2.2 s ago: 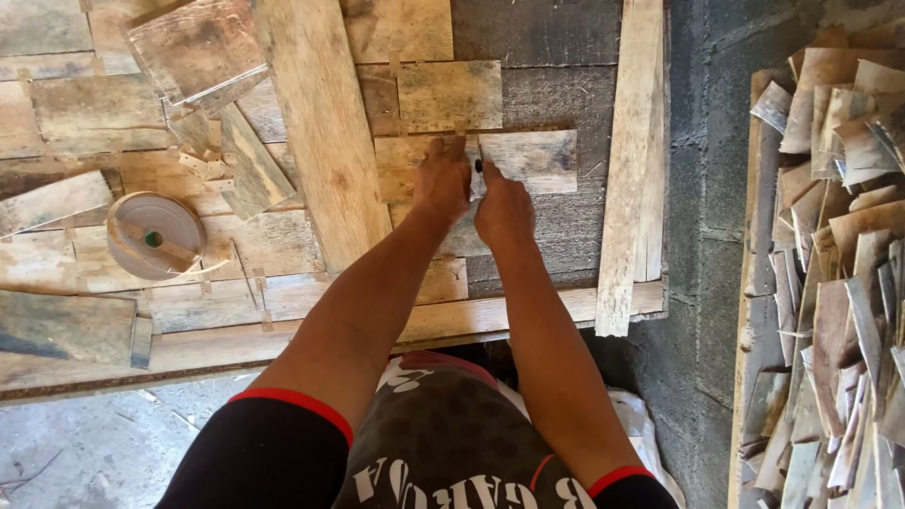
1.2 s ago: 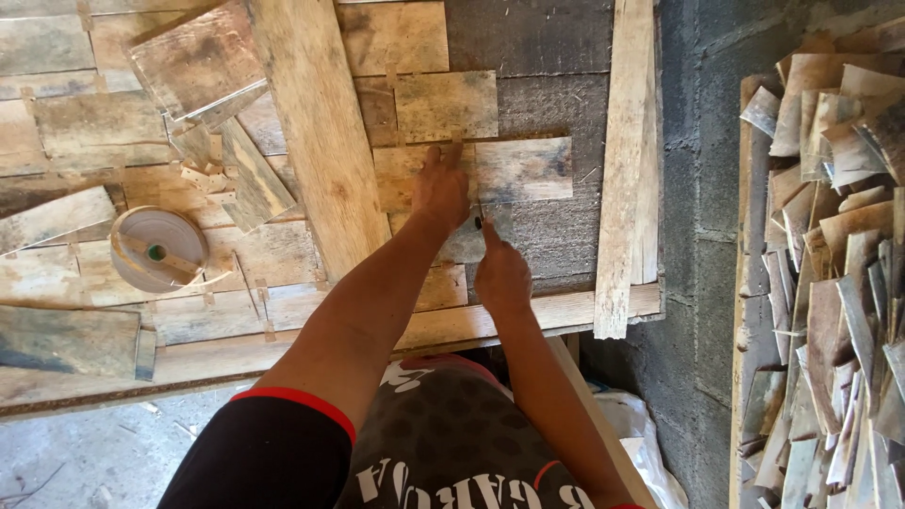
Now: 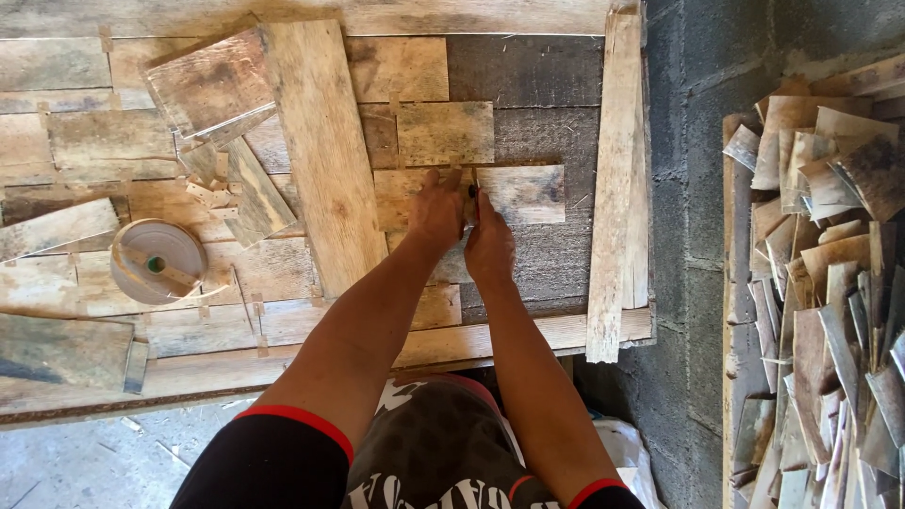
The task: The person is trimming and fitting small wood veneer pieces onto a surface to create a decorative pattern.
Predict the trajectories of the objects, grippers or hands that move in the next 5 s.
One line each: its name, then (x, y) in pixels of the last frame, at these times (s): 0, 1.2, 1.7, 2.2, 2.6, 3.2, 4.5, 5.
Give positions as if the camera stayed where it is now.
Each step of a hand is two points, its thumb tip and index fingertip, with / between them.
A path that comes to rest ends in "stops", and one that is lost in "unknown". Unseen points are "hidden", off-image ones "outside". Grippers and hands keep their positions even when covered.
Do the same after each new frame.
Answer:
red utility knife: (474, 195) (474, 219) (479, 239) (476, 249) (476, 253) (473, 194) (475, 220) (475, 241)
left hand: (454, 224)/(459, 193) (454, 226)/(451, 197) (458, 227)/(454, 207) (456, 224)/(445, 211) (463, 233)/(451, 205) (457, 223)/(461, 187) (453, 222)/(451, 201) (455, 222)/(450, 205)
right hand: (478, 223)/(484, 187) (486, 243)/(476, 212) (486, 272)/(481, 237) (482, 282)/(483, 245) (482, 285)/(485, 249) (476, 226)/(482, 189) (485, 246)/(474, 218) (482, 279)/(479, 241)

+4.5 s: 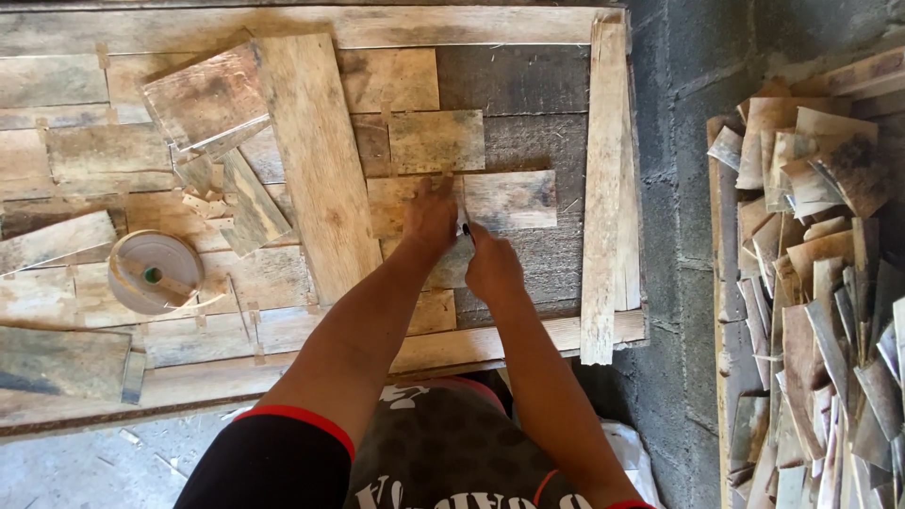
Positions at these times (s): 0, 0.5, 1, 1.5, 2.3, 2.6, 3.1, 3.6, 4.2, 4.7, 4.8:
red utility knife: (468, 230) (469, 252) (466, 268) (499, 313) stops
tan rectangular veneer piece with orange streaks: (402, 202) (402, 202) (402, 202) (402, 202) (402, 202) (402, 202) (411, 213) (467, 264) (520, 273) (506, 277) (506, 277)
pale veneer piece with dark blotch: (511, 199) (511, 199) (511, 199) (511, 199) (508, 200) (530, 204) stops
yellowish veneer piece with gray streaks: hidden hidden hidden hidden hidden hidden hidden (408, 208) (409, 213) (180, 89) (147, 70)
left hand: (447, 234)/(445, 214) (450, 234)/(444, 218) (460, 235)/(442, 216) (446, 235)/(442, 217) (440, 230)/(450, 206) (440, 228)/(448, 202) (438, 236)/(444, 206) (471, 291)/(473, 222) (409, 247)/(398, 171) (231, 130)/(110, 81) (203, 111)/(73, 59)
right hand: (479, 257)/(467, 229) (478, 290)/(474, 252) (474, 299)/(474, 257) (505, 316)/(514, 304) (553, 203)/(549, 198) (588, 216)/(602, 204) (511, 275)/(519, 257) (503, 270)/(502, 259) (556, 303)/(556, 294) (544, 306)/(544, 297) (545, 307)/(545, 296)

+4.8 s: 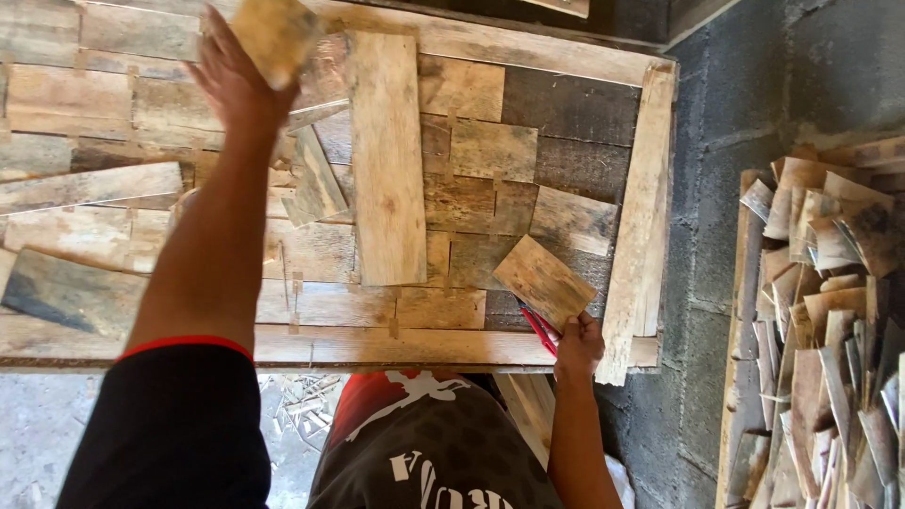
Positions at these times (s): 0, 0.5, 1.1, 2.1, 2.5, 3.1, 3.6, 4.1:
tan rectangular veneer piece with orange streaks: (544, 283) (597, 284) (596, 297) (502, 204) (499, 204) stops
pale veneer piece with dark blotch: (573, 221) (573, 221) (562, 216) (563, 200) stops
yellowish veneer piece with gray streaks: (274, 34) (276, 63) stops
left hand: (298, 82)/(205, 12) (488, 191)/(478, 170) (531, 237)/(552, 173) (450, 210)/(434, 180) stops
right hand: (572, 318)/(573, 308) (605, 329)/(608, 318) (606, 340)/(607, 328) (542, 216)/(545, 208) (540, 218)/(542, 209) (537, 218)/(541, 212) stops

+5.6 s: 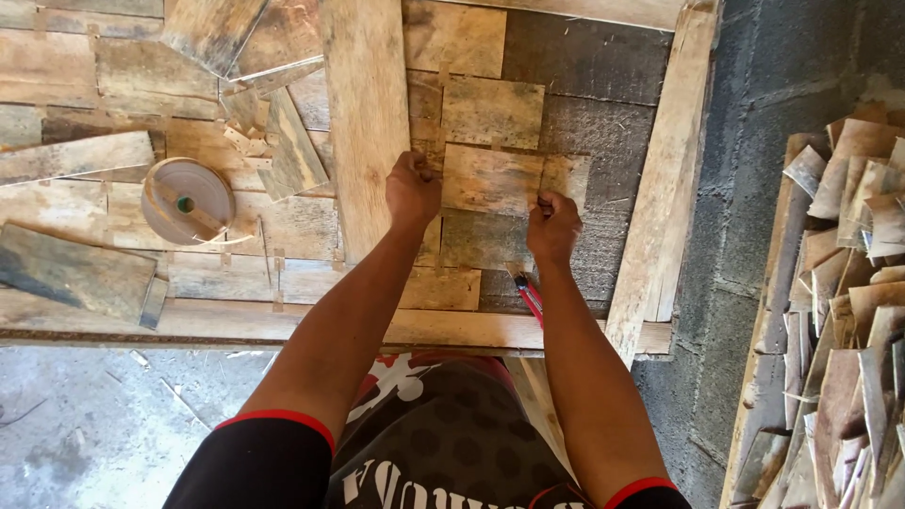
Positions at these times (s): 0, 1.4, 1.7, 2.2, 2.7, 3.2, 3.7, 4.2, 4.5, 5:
red utility knife: (529, 296) (529, 296) (529, 296) (529, 296) (531, 291) (560, 241) (543, 181) (538, 185) (540, 212) (543, 205)
left hand: (430, 178)/(421, 156) (435, 190)/(429, 165) (436, 193)/(436, 164) (509, 196)/(510, 187) (498, 203)/(509, 193) (491, 197)/(505, 191) (505, 197)/(523, 174) (507, 191)/(522, 172) (504, 194)/(521, 175) (511, 204)/(524, 175)
right hand: (532, 203)/(541, 194) (534, 204)/(538, 192) (533, 205)/(539, 193) (539, 211)/(548, 191) (526, 303)/(542, 288) (550, 251)/(572, 234) (542, 198)/(554, 167) (543, 207)/(546, 174) (542, 234)/(547, 199) (542, 225)/(555, 192)

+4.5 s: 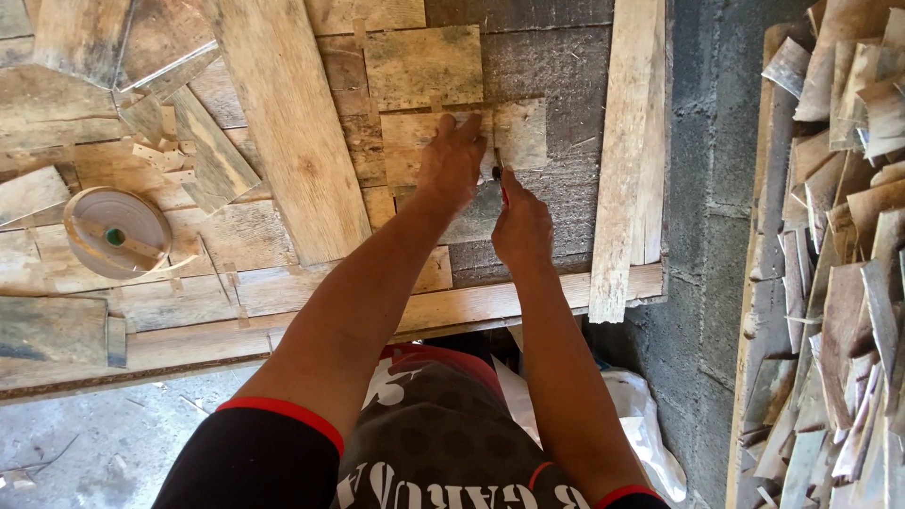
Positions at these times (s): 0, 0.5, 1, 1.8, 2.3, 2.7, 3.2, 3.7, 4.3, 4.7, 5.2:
red utility knife: (501, 184) (503, 176) (496, 166) (495, 182) (492, 197) (493, 202) (493, 207) (491, 216) (506, 199) (494, 153) (491, 172)
left hand: (461, 169)/(476, 144) (471, 177)/(479, 142) (469, 172)/(472, 155) (462, 182)/(468, 157) (465, 184)/(470, 153) (468, 175)/(473, 153) (476, 183)/(473, 160) (472, 189)/(469, 164) (462, 182)/(473, 167) (472, 177)/(475, 156) (470, 185)/(473, 159)
right hand: (507, 207)/(507, 167) (506, 197)/(514, 158) (502, 185)/(503, 149) (501, 206)/(502, 166) (500, 229)/(501, 188) (505, 233)/(502, 194) (500, 244)/(502, 201) (497, 251)/(501, 210) (510, 221)/(515, 184) (497, 180)/(505, 143) (500, 200)/(499, 159)

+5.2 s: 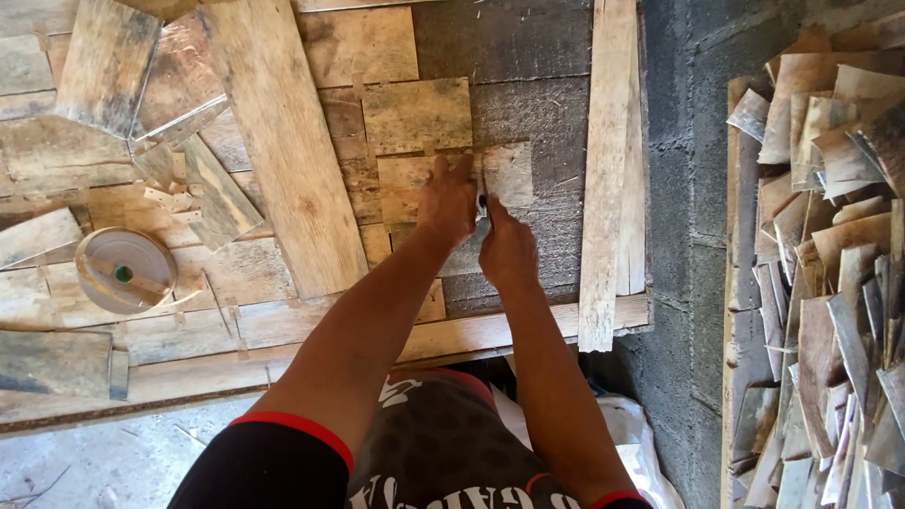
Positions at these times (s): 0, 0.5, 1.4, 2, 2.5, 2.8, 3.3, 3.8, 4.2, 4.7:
red utility knife: (484, 204) (489, 226) (505, 222) (486, 203) (490, 230) (524, 254) (547, 244) (555, 247) (561, 250) hidden
tan rectangular veneer piece with orange streaks: (412, 187) (412, 187) (412, 187) (412, 187) (412, 187) (412, 187) (421, 197) (410, 283) (415, 282) (421, 281)
pale veneer piece with dark blotch: (508, 174) (508, 174) (508, 174) (508, 174) (508, 174) (508, 174) (508, 174) (508, 174) (442, 190) (444, 190)
left hand: (463, 216)/(467, 191) (469, 225)/(464, 196) (462, 210)/(468, 185) (462, 213)/(465, 191) (465, 217)/(468, 187) (464, 214)/(465, 188) (456, 208)/(461, 177) (452, 299)/(442, 246) (432, 256)/(409, 208) (418, 231)/(393, 203)
right hand: (492, 230)/(490, 192) (501, 259)/(495, 219) (506, 238)/(503, 201) (492, 232)/(495, 194) (499, 259)/(495, 222) (520, 265)/(530, 243) (540, 254)/(565, 240) (489, 223)/(499, 176) (500, 209)/(497, 202) (522, 214)/(522, 210)

